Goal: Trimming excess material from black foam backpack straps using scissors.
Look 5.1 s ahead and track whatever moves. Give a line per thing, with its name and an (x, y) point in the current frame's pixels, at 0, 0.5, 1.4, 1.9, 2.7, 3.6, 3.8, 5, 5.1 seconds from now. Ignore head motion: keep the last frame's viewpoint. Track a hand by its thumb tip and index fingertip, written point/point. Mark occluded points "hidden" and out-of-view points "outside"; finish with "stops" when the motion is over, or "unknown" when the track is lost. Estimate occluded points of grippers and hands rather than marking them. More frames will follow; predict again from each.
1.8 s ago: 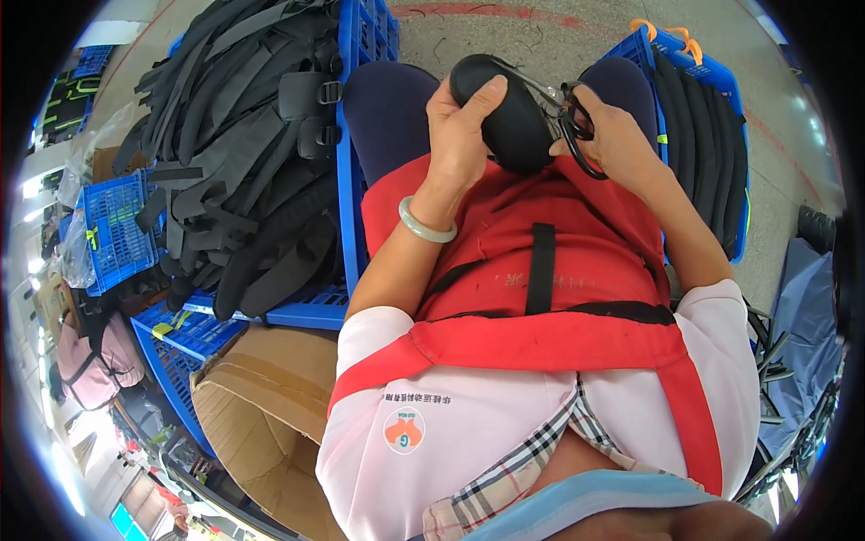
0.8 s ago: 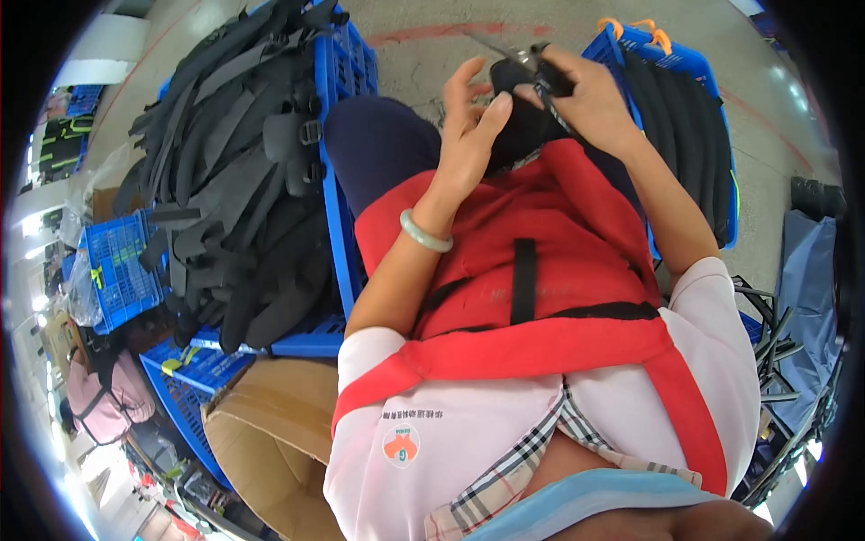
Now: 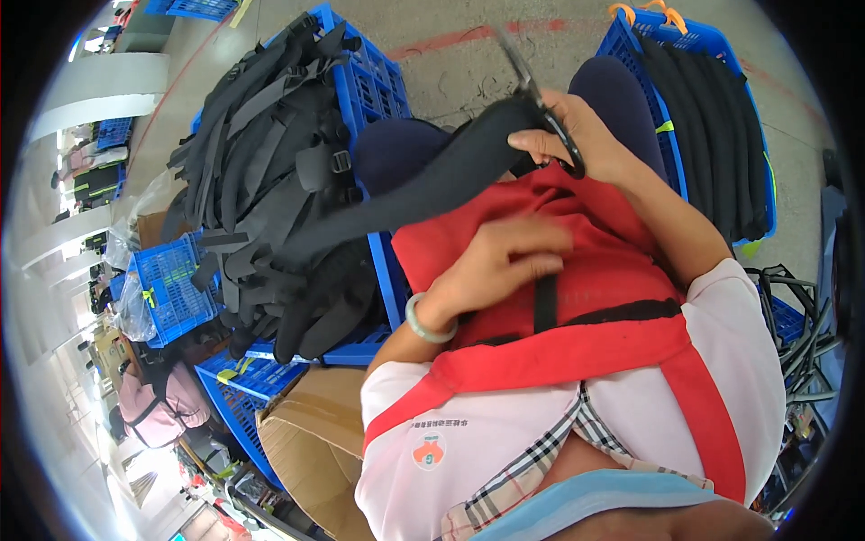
black-handled scissors: (535, 100) (540, 140) (554, 177) (578, 182) (579, 156) (536, 185) stops
black foam strap: (419, 196) (425, 231) (425, 243) (391, 252) (408, 253) (370, 227) (377, 223) (313, 206) (334, 199)
left hand: (548, 242)/(551, 212) (481, 177)/(480, 150) (478, 196)/(478, 169) (513, 214)/(517, 191) (508, 186)/(504, 168) (444, 207)/(475, 200) (452, 214)/(445, 196) (481, 212)/(473, 197) (476, 208)/(469, 192)
right hand: (515, 136)/(523, 127) (546, 194)/(553, 152) (571, 223)/(579, 195) (591, 226)/(597, 183) (598, 191)/(609, 149) (546, 221)/(563, 186) (541, 221)/(555, 189) (548, 243)/(545, 184) (554, 254)/(546, 186)

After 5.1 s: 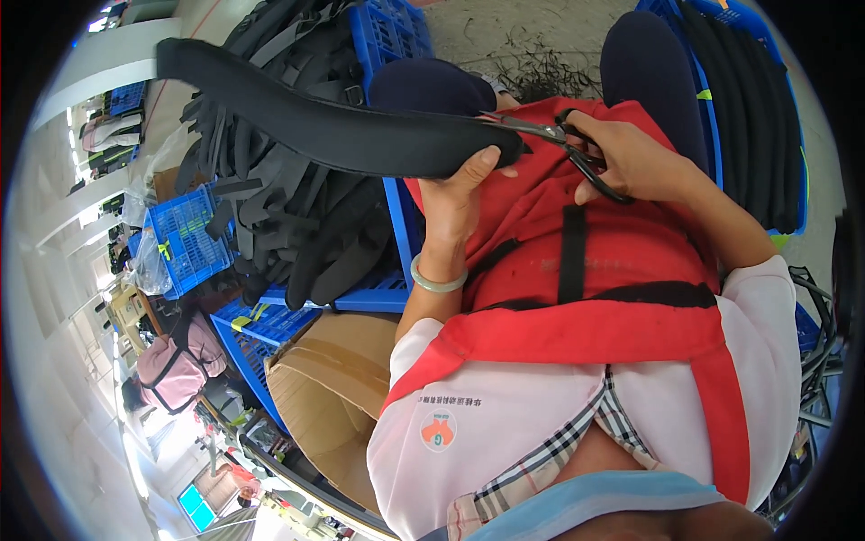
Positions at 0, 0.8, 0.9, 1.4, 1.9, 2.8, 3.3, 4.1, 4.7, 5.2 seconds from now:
black-handled scissors: (560, 135) (555, 143) (558, 144) (550, 132) (539, 137) (539, 137) (526, 131) (531, 125) (529, 128) (559, 108)
black foam strap: (341, 137) (374, 118) (377, 121) (384, 107) (380, 107) (408, 111) (376, 99) (390, 100) (390, 96) (408, 80)
left hand: (496, 149)/(488, 132) (502, 156)/(496, 135) (501, 155)/(496, 134) (481, 140)/(472, 121) (467, 141)/(460, 122) (449, 133)/(442, 108) (468, 138)/(452, 112) (454, 126)/(440, 103) (468, 129)/(455, 107) (481, 126)/(474, 102)
right hand: (579, 207)/(573, 134) (574, 216)/(567, 138) (573, 210)/(572, 146) (561, 189)/(571, 140) (558, 199)/(556, 134) (543, 181)/(553, 141) (538, 194)/(538, 120) (552, 166)/(542, 119) (549, 160)/(546, 128) (542, 133)/(555, 123)

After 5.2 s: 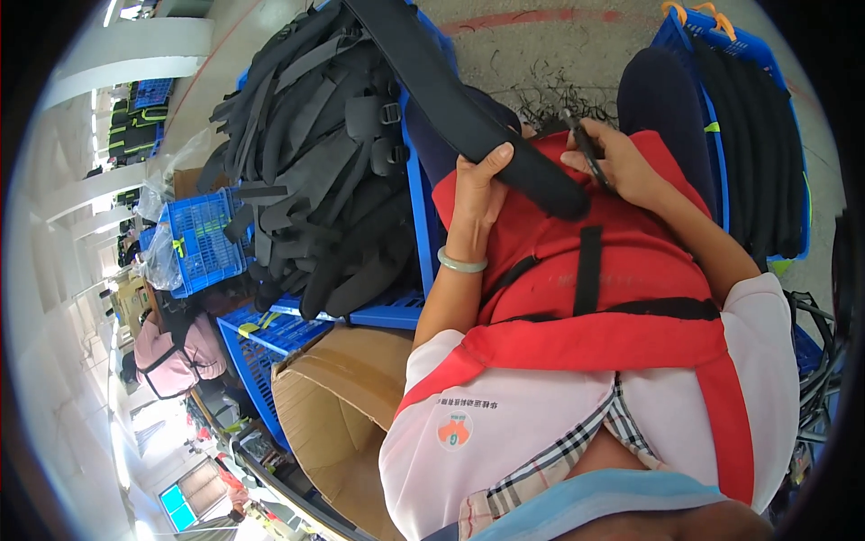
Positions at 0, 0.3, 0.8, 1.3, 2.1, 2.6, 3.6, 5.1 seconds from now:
black-handled scissors: (580, 137) (546, 156) (570, 117) (557, 131) (551, 137) (554, 136) (544, 139) (540, 133)
black foam strap: (446, 101) (457, 87) (462, 118) (459, 114) (469, 125) (472, 127) (475, 135) (481, 134)
left hand: (511, 149)/(505, 127) (508, 138)/(509, 124) (473, 122)/(467, 105) (491, 126)/(476, 108) (500, 140)/(490, 119) (507, 146)/(497, 125) (488, 141)/(478, 119) (495, 135)/(483, 116)
right hand: (564, 159)/(576, 151) (564, 186)/(561, 159) (582, 159)/(578, 129) (582, 165)/(576, 131) (576, 172)/(560, 132) (573, 168)/(565, 128) (565, 167)/(560, 133) (561, 163)/(555, 134)

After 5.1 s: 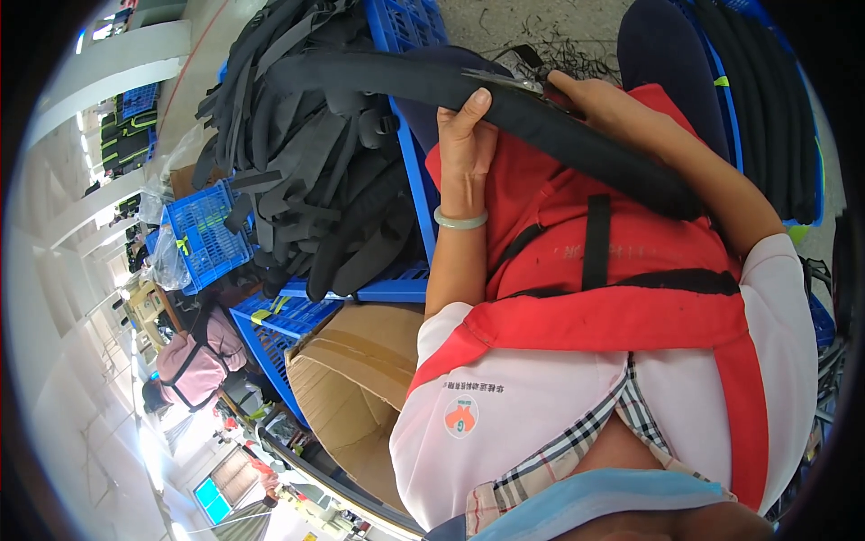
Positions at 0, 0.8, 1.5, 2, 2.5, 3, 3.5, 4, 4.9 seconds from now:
black-handled scissors: (538, 89) (693, 30) (753, 82) (767, 122) (754, 109) (731, 45) outside outside (381, 45)
black foam strap: (473, 95) (641, 22) (742, 88) (745, 96) (737, 88) hidden hidden hidden hidden
bunch of black straps with webbing: (276, 103) (276, 103) (276, 103) (276, 103) (276, 103) (276, 103) (276, 103) (293, 89) (299, 92)
left hand: (488, 95)/(473, 76) (517, 59)/(525, 46) (530, 81)/(534, 68) (557, 103)/(562, 89) (567, 113)/(572, 100) (351, 132)/(345, 125) (317, 92)/(317, 87) (289, 95)/(303, 85) (302, 89)/(320, 81)
right hand: (564, 121)/(555, 90) (666, 12)/(649, 5) (749, 94)/(759, 92) (756, 129)/(774, 143) (745, 114)/(758, 122) (721, 42)/(721, 47) (657, 8)/outside outside (265, 57)/(278, 35)

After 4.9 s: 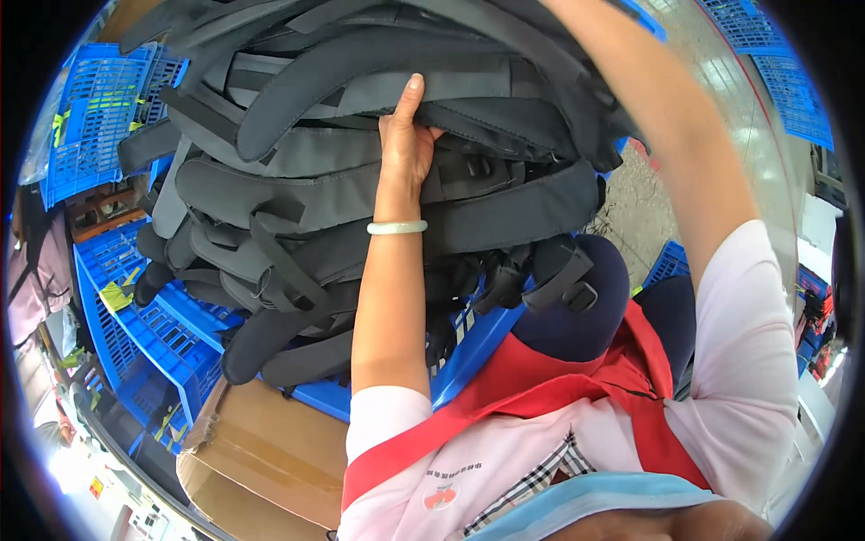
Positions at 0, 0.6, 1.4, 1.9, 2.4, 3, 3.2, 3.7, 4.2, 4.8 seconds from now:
black-handled scissors: (599, 218) (345, 179) (468, 221) (577, 484) (632, 461) (665, 411) (672, 396) (635, 391) (651, 403) (647, 397)
bunch of black straps with webbing: (399, 68) (369, 262) (349, 325) (429, 343) stops
black foam strap: hidden hidden hidden (561, 527) (611, 479) (653, 407) (656, 387) (646, 369) (636, 405) (645, 388)
left hand: (416, 77)/(427, 75) (388, 325)/(390, 289) (387, 395)/(400, 377) (495, 501)/(469, 482) (595, 466)/(618, 419) (627, 430)/(637, 398) (629, 422)/(638, 388) (649, 400)/(662, 372) (646, 397)/(655, 365) (624, 411)/(636, 396)
right hand: outside (370, 241)/(386, 157) (482, 289)/(508, 220) (579, 475)/(598, 464) (610, 476)/(629, 457) (633, 442)/(639, 421) (641, 434)/(638, 408) (615, 417)/(628, 394) (625, 431)/(630, 411) (619, 432)/(644, 397)

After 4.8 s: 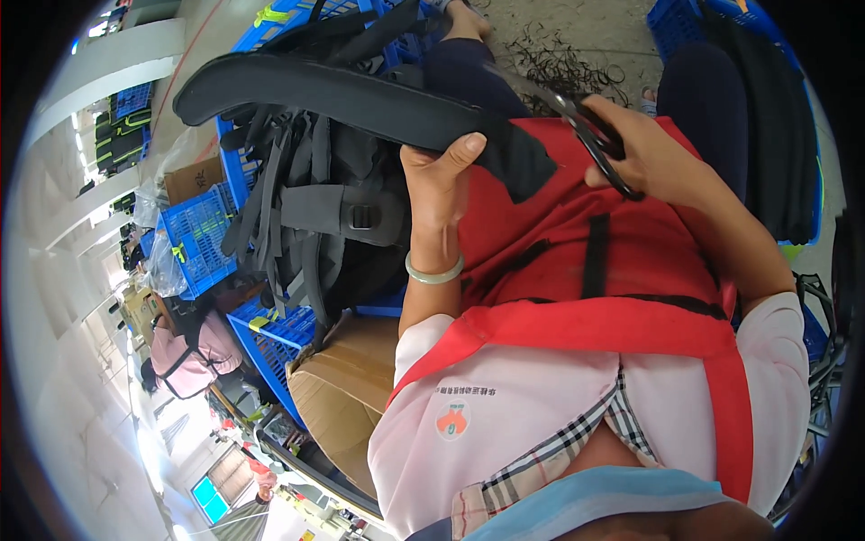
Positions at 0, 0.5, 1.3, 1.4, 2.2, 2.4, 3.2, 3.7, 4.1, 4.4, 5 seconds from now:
black-handled scissors: (574, 116) (565, 143) (564, 138) (563, 139) (553, 140) (556, 138) (548, 138) (571, 128) (557, 149) (555, 116) (547, 118)
black foam strap: (376, 105) (372, 116) (383, 107) (383, 109) (386, 106) (399, 109) (395, 112) (412, 115) (414, 103) (422, 101) (422, 101)
left hand: (483, 139)/(465, 116) (481, 143)/(459, 119) (503, 144)/(486, 126) (503, 147)/(486, 130) (484, 146)/(472, 118) (482, 145)/(473, 117) (485, 148)/(468, 121) (456, 140)/(449, 110) (439, 110)/(434, 88) (453, 110)/(438, 89) (457, 111)/(441, 92)
right hand: (584, 183)/(583, 122) (589, 213)/(580, 146) (569, 207)/(574, 137) (567, 205)/(573, 138) (564, 206)/(568, 141) (561, 188)/(566, 143) (571, 182)/(562, 133) (563, 164)/(574, 137) (569, 178)/(573, 145) (566, 180)/(572, 123) (553, 179)/(565, 126)

